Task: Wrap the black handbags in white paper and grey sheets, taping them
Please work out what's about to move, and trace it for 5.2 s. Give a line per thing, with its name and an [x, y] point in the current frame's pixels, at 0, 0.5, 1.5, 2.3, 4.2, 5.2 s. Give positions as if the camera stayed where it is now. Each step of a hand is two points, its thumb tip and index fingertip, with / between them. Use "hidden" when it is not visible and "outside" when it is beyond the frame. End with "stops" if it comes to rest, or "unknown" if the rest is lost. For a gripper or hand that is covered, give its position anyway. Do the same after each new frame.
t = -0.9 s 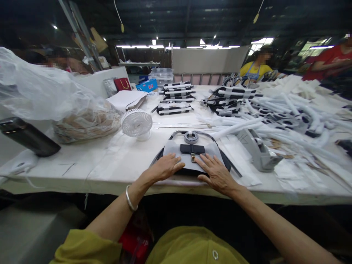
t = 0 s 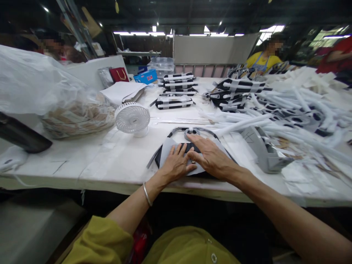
black handbag with grey sheet: [188, 155] [193, 157] [194, 155] [193, 157] [198, 154] [195, 158]
left hand: [195, 166]/[193, 148] [187, 163]/[183, 147] [198, 178]/[199, 157] [196, 176]/[201, 161] [199, 171]/[207, 159] [196, 175]/[201, 160]
right hand: [190, 155]/[188, 138] [196, 163]/[196, 149] [196, 162]/[196, 147] [208, 159]/[203, 150] outside [316, 157]/[321, 136]

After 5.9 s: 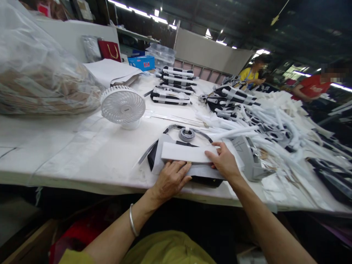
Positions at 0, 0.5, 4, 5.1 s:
wide white foam pad: [188, 153] [186, 155] [185, 160] [189, 160]
left hand: [191, 177]/[192, 165] [190, 176]/[192, 167] [180, 174]/[187, 165] [185, 172]/[190, 164]
right hand: [206, 151]/[211, 146] [190, 164]/[183, 156] [186, 177]/[189, 158] [192, 186]/[189, 161]

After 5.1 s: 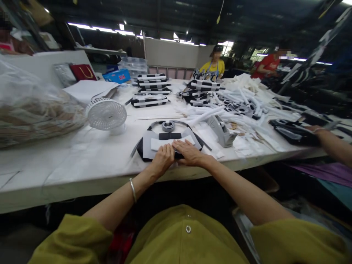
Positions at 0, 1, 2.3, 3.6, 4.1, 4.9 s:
narrow white foam strip: hidden hidden [199, 112] [185, 148] [173, 155] [177, 153]
right hand: [178, 162]/[172, 145] [177, 149]/[173, 144] [203, 111]/[200, 112] [179, 150]/[180, 154] [181, 159]/[183, 161] [197, 153]/[196, 152]

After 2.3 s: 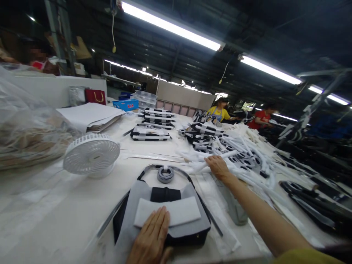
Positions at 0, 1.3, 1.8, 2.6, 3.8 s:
narrow white foam strip: [205, 162] [186, 229] [167, 238] [174, 234] [169, 242]
left hand: [163, 238]/[170, 215] [164, 229]/[172, 219] [165, 231]/[174, 214] [168, 241]/[174, 215] [166, 237]/[175, 218]
right hand: [209, 163]/[206, 162] [178, 234]/[179, 241] [181, 261]/[183, 262] [205, 242]/[202, 239] [179, 244]/[178, 221]

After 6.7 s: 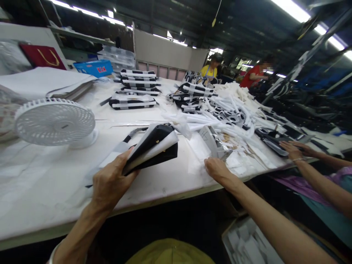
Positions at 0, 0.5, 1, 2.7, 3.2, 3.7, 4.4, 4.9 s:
black handbag with grey sheet: [144, 150] [143, 152] [142, 154] [142, 140] [144, 166] [147, 171] stops
wide white foam pad: hidden hidden hidden hidden [143, 162] [148, 169] stops
narrow white foam strip: [156, 150] [154, 151] [154, 152] [145, 143] hidden hidden hidden hidden
translucent white paper strip: hidden [197, 152] [197, 152] [149, 182] [147, 196] [157, 195] [170, 194] [173, 191]
left hand: [133, 163]/[132, 150] [133, 164]/[132, 148] [133, 164]/[131, 148] [129, 161]/[122, 150] [139, 179]/[148, 167] [142, 186]/[152, 176] [141, 183]/[151, 172] [143, 183]/[153, 173]

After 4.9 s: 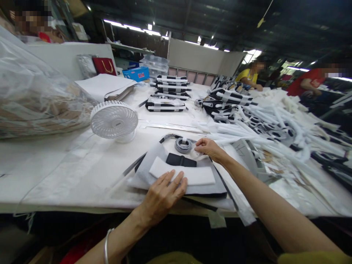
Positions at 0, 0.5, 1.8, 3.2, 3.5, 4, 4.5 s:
black handbag with grey sheet: [180, 175] [181, 172] [180, 166] stops
wide white foam pad: [183, 174] [183, 172] [183, 166] stops
translucent white paper strip: [213, 209] [221, 214] [225, 227] [205, 172] [199, 161] [196, 163] [201, 165]
left hand: [178, 190]/[186, 181] [181, 188]/[188, 179] [181, 183]/[192, 174] [195, 171]/[193, 172] [197, 173]/[198, 172] stops
right hand: [194, 149]/[197, 146] [208, 163]/[207, 155] [228, 220]/[225, 222] [202, 172]/[203, 175] [202, 161]/[194, 154] [195, 159]/[192, 157] [206, 147]/[204, 146]

